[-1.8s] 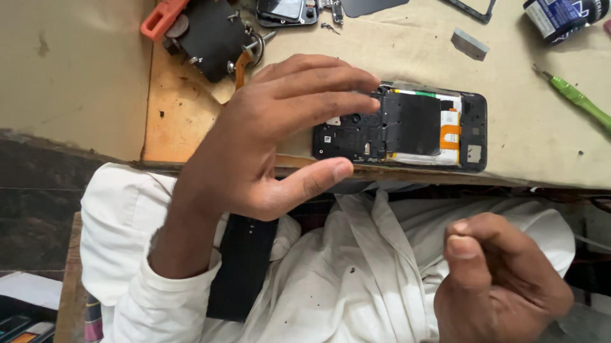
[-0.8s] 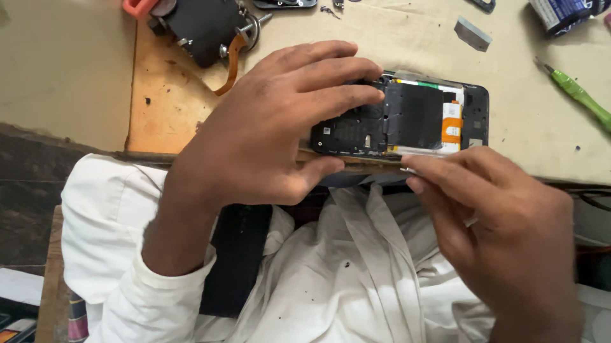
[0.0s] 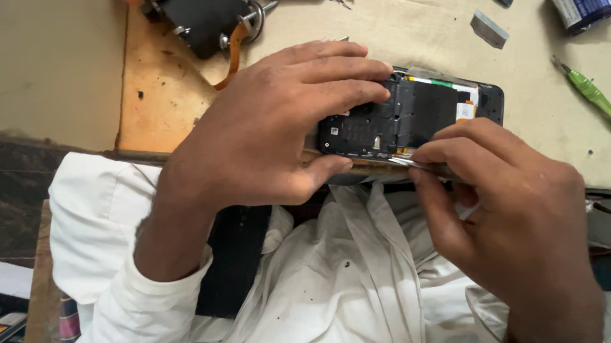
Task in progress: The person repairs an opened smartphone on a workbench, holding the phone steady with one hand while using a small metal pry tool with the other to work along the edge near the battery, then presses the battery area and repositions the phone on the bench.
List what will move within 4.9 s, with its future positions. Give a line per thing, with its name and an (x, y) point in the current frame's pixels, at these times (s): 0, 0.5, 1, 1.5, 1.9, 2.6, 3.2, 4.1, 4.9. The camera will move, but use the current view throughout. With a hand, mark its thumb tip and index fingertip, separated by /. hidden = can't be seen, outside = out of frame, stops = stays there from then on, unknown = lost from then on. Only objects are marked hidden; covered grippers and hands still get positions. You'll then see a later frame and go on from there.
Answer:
metal tweezers: (432, 169) (409, 167) (401, 166) (399, 165) (429, 184) (408, 170) (399, 166) (427, 171) (408, 163)
left hand: (340, 168)/(378, 94) (341, 169)/(374, 100) (342, 171)/(374, 102) (347, 170)/(374, 100) (348, 168)/(373, 101) (350, 169)/(376, 101) (345, 170)/(375, 100) (351, 166)/(378, 99) (352, 167)/(379, 100)
right hand: (420, 172)/(426, 161) (410, 171)/(417, 164) (408, 173)/(413, 160) (401, 171)/(409, 163) (400, 170)/(425, 156) (401, 174)/(413, 164) (392, 171)/(403, 160) (413, 173)/(420, 149) (413, 167)/(418, 155)

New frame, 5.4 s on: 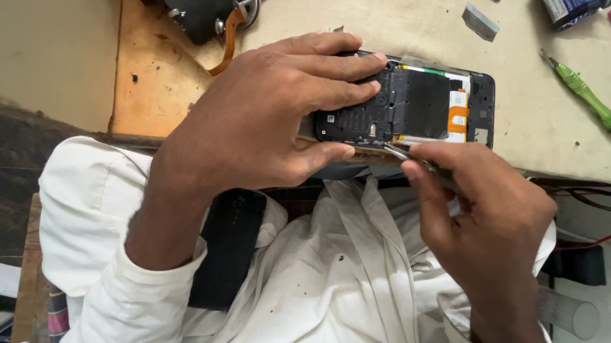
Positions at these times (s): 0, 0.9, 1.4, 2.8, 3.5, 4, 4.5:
opened black smartphone with exposed battery: (404, 103) (404, 103) (403, 102) (405, 103) (404, 102) (413, 103) (416, 98)
metal tweezers: (426, 165) (408, 157) (403, 154) (420, 156) (410, 156) (403, 179) (408, 165)
left hand: (344, 156)/(371, 89) (340, 156)/(368, 87) (339, 155)/(369, 88) (347, 158)/(371, 89) (346, 157)/(370, 88) (357, 163)/(373, 95) (361, 167)/(378, 98)
right hand: (409, 161)/(420, 149) (389, 150)/(404, 145) (385, 148)/(401, 148) (401, 151)/(416, 142) (384, 147)/(407, 144) (396, 166)/(407, 159) (403, 165)/(411, 162)

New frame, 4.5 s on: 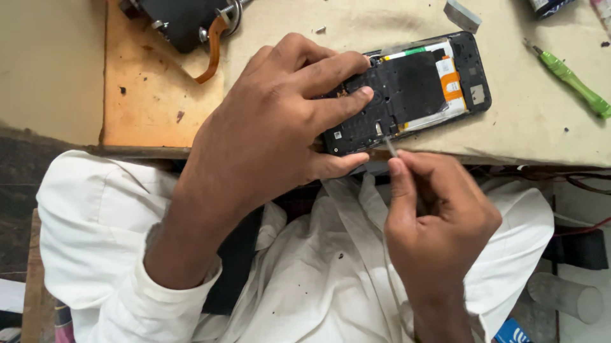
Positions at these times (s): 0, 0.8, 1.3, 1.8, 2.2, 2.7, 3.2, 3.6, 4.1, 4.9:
metal tweezers: (399, 160) (411, 181) (407, 180) (402, 174) (409, 182) (405, 178) (403, 174) (406, 165) (409, 177) (407, 175)

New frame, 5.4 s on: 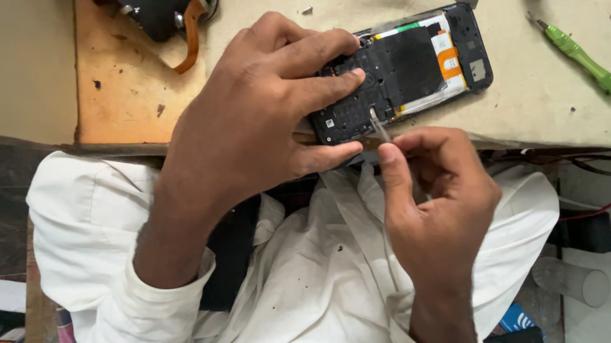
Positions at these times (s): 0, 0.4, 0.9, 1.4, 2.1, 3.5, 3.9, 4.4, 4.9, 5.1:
metal tweezers: (399, 154) (394, 149) (409, 154) (410, 164) (400, 156) (382, 136) (387, 150) (395, 197) (455, 173) (504, 87)
left hand: (346, 155)/(356, 77) (347, 155)/(357, 76) (346, 156)/(356, 77) (347, 154)/(356, 76) (345, 151)/(355, 79) (343, 155)/(355, 78) (343, 155)/(355, 78) (377, 212)/(380, 134) (282, 240)/(247, 207) (351, 162)/(328, 48)
right hand: (387, 146)/(401, 144) (392, 152)/(404, 140) (394, 137)/(397, 130) (390, 148)/(396, 137) (385, 147)/(391, 129) (387, 138)/(383, 140) (395, 149)/(392, 138) (388, 201)/(395, 185) (453, 185)/(465, 168) (476, 92)/(490, 71)

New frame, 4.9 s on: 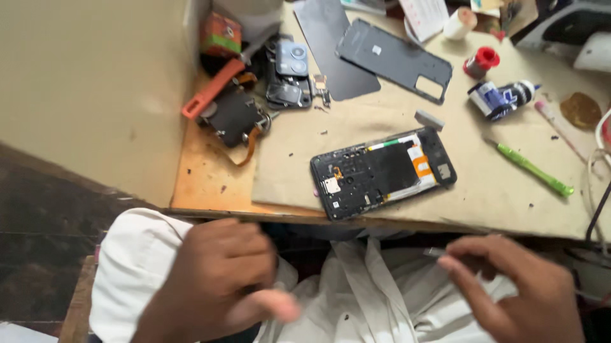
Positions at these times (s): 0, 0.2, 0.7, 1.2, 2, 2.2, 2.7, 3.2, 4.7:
opened black smartphone with exposed battery: (384, 172) (384, 172) (381, 171) (378, 165) (378, 165) (362, 159) (360, 161) (369, 155) (370, 157)
metal tweezers: (449, 255) (474, 188) (438, 173) (444, 168) (435, 161) (432, 168) (433, 204) (432, 196) (431, 195)
left hand: (294, 302)/(268, 270) (352, 239)/(336, 160) (361, 223)/(361, 155) (346, 227)/(390, 199) (374, 241)/(413, 189) (354, 246)/(376, 189) (366, 186)/(376, 141) (369, 186)/(386, 135) (364, 193)/(374, 147)
right hand: (448, 267)/(457, 252) (453, 190)/(461, 176) (410, 182)/(424, 156) (438, 176)/(432, 155) (438, 172)/(433, 153) (429, 176)/(425, 161) (431, 209)/(434, 193) (434, 205)/(430, 187) (437, 205)/(438, 189)

